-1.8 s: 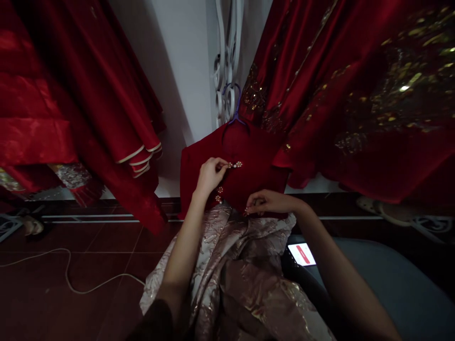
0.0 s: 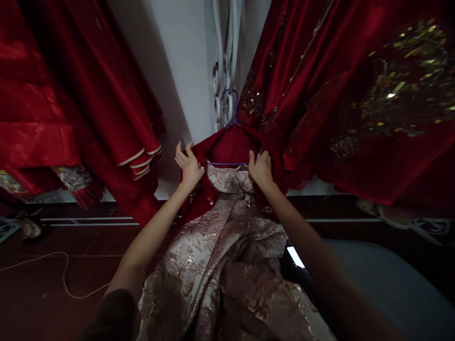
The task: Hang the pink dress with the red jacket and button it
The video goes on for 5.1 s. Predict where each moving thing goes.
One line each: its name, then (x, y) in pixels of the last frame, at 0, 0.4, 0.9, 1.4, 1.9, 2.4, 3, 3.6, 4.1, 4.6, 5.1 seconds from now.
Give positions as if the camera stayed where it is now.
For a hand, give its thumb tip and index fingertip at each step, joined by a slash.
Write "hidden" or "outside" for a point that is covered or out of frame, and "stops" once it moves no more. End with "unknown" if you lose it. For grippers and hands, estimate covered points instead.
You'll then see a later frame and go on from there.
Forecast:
red jacket with jeweled buttons: (232, 154) (230, 150) (227, 161) (190, 200) (189, 204) stops
purple wire hanger: (233, 133) (233, 133) (233, 133) (233, 133) (233, 133) (233, 133) (233, 133) (233, 133) (233, 133) (233, 133) (240, 139)
left hand: (200, 163)/(194, 144) (189, 163)/(190, 146) (183, 164)/(184, 166) (194, 186)/(184, 159) (194, 157)/(194, 159) (182, 173)/(182, 174) (221, 178)/(221, 180) (248, 185)/(245, 182) (235, 194)/(232, 192) (251, 191)/(252, 186) (186, 170)/(185, 170)
right hand: (251, 152)/(259, 154) (258, 149)/(258, 145) (275, 142)/(283, 148) (289, 140)/(288, 142) (288, 148)/(285, 143) (290, 168)/(292, 172) (287, 166)/(286, 168) (298, 169)/(295, 166) (308, 166)/(307, 162) (279, 145)/(275, 142) (283, 133)/(280, 136)

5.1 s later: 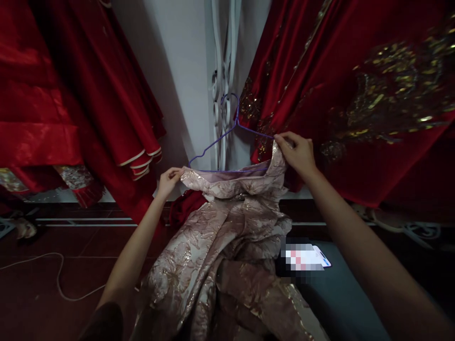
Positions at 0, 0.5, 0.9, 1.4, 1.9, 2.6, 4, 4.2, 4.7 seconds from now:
red jacket with jeweled buttons: (188, 206) (188, 206) (188, 206) (188, 206) (188, 203) (191, 177) (195, 174) (200, 171) (216, 161)
purple wire hanger: (235, 143) (236, 142) (237, 143) (235, 143) (234, 143) (232, 144) (229, 128) stops
left hand: (185, 172)/(184, 172) (182, 174)/(181, 173) (183, 173)/(182, 175) (193, 155)/(192, 155) (189, 198)/(191, 190) (215, 121)/(215, 128) (209, 149)/(208, 153) (210, 151)/(205, 156) (209, 156)/(202, 157)
right hand: (277, 138)/(275, 140) (277, 137)/(275, 140) (276, 137)/(275, 141) (270, 142)/(269, 146) (268, 144)/(267, 150) (261, 150)/(265, 158) unknown

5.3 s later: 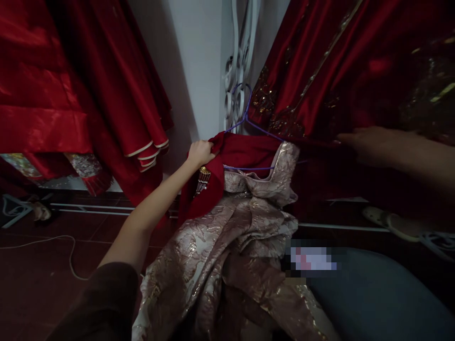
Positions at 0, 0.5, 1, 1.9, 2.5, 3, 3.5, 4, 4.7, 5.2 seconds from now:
red jacket with jeweled buttons: (231, 156) (239, 156) (241, 157) (238, 166) (240, 166) (239, 168) stops
left hand: (220, 150)/(211, 150) (216, 155)/(213, 152) (223, 162)/(220, 159) (230, 176)/(229, 174) (235, 177)/(234, 176) (235, 178)/(234, 178) (235, 164)/(233, 167) (231, 177)/(231, 176) (207, 178)/(210, 177) (213, 182)/(212, 176)

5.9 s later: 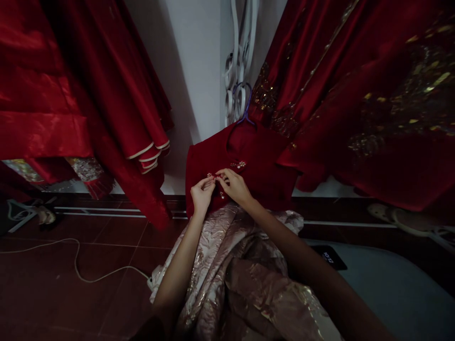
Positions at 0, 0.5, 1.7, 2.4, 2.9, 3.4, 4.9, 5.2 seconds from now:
left hand: (216, 183)/(214, 178) (214, 183)/(213, 179) (228, 204)/(226, 198) (226, 202)/(226, 199) (217, 198)/(216, 196) (227, 204)/(225, 200) stops
right hand: (220, 179)/(215, 176) (220, 178)/(217, 175) (233, 200)/(236, 195) (229, 198)/(231, 198) (240, 189)/(240, 189) (233, 199)/(232, 197) (233, 203)/(229, 200) (233, 203)/(229, 199)

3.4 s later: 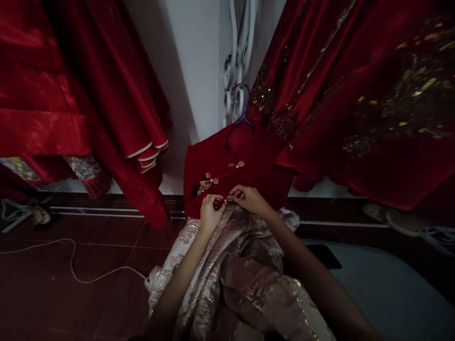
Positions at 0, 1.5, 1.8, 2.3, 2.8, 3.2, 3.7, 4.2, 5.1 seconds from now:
red jacket with jeweled buttons: (237, 169) (238, 170) (237, 169) (238, 169) (238, 169) (239, 168) (240, 171) (239, 171) (239, 147)
left hand: (225, 203)/(222, 200) (227, 204)/(225, 203) (226, 203)/(224, 202) (211, 182)/(212, 182) (213, 180)/(212, 179) (231, 176)/(231, 178) (242, 166)/(238, 164) (239, 164)/(239, 166) (197, 156)/(200, 143)
right hand: (231, 198)/(230, 196) (231, 202)/(227, 199) (231, 202)/(227, 199) (239, 205)/(235, 198) (240, 208)/(237, 201) (250, 217)/(245, 209) (262, 218)/(256, 211) (259, 191)/(253, 187) unknown

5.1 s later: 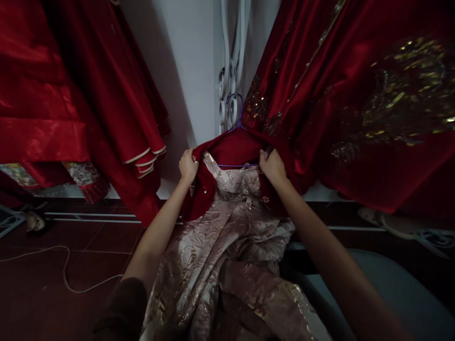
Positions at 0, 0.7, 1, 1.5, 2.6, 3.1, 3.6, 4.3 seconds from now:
red jacket with jeweled buttons: (233, 153) (235, 152) (234, 157) (191, 202) (192, 193) stops
left hand: (193, 162)/(197, 150) (190, 159)/(194, 152) (189, 158)/(192, 160) (198, 199)/(196, 193) (189, 182)/(190, 183) (227, 185)/(231, 182) (220, 188)/(226, 186) (225, 175)/(231, 173)

